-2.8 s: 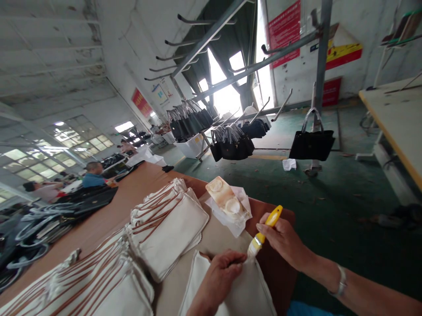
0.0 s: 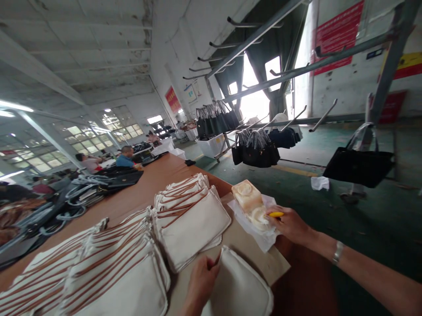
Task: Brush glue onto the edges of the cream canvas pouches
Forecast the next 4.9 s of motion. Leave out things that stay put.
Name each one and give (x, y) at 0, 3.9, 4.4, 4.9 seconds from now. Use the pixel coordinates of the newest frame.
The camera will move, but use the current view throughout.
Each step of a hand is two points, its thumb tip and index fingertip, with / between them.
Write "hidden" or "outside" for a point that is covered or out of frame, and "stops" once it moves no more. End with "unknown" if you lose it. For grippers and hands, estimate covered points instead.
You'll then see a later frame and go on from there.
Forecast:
yellow-handled glue brush: (272, 215) hidden hidden (324, 254)
cream canvas pouch with brown trim: (239, 290) (149, 280) stops
cream canvas pouch with brown trim: (194, 226) (211, 238) (211, 238) (216, 249)
left hand: (215, 268)/(215, 271) (214, 219)/(214, 218) (221, 217)/(223, 210) (223, 222)/(226, 227)

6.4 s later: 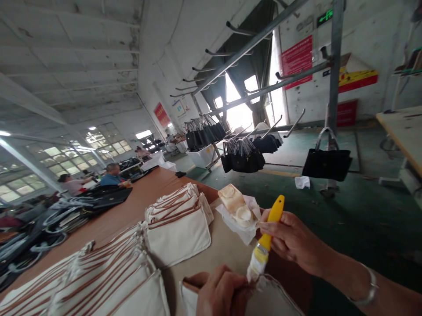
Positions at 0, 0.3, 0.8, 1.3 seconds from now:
yellow-handled glue brush: (266, 240) (267, 225) (309, 198) (283, 219)
cream canvas pouch with brown trim: (241, 303) (244, 302) (247, 248) outside
left hand: (248, 288)/(247, 291) (247, 290)/(245, 292) (198, 259)/(196, 259) outside
right hand: (263, 222)/(267, 229) (263, 216)/(266, 222) (308, 182)/(313, 191) (282, 209)/(291, 220)

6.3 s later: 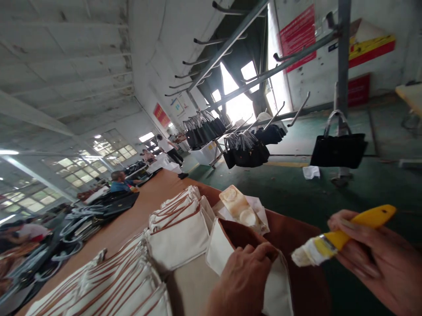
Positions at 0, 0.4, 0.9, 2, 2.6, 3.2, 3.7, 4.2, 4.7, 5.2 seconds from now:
yellow-handled glue brush: (338, 239) (344, 232) (342, 232) (309, 278) (284, 307) (289, 273) (323, 250) (287, 261) (262, 269) (261, 265)
cream canvas pouch with brown trim: (247, 263) (250, 259) (250, 267) outside outside outside outside outside outside outside
left hand: (262, 280)/(277, 267) (281, 262)/(284, 256) (277, 263)/(281, 263) outside outside outside outside (191, 307)/(189, 315) outside outside
right hand: (341, 219)/(336, 228) (347, 215)/(339, 218) (345, 218)/(347, 231) (298, 261)/(298, 276) (277, 278)/(282, 290) (288, 251)/(295, 266) (321, 232)/(333, 251) unknown

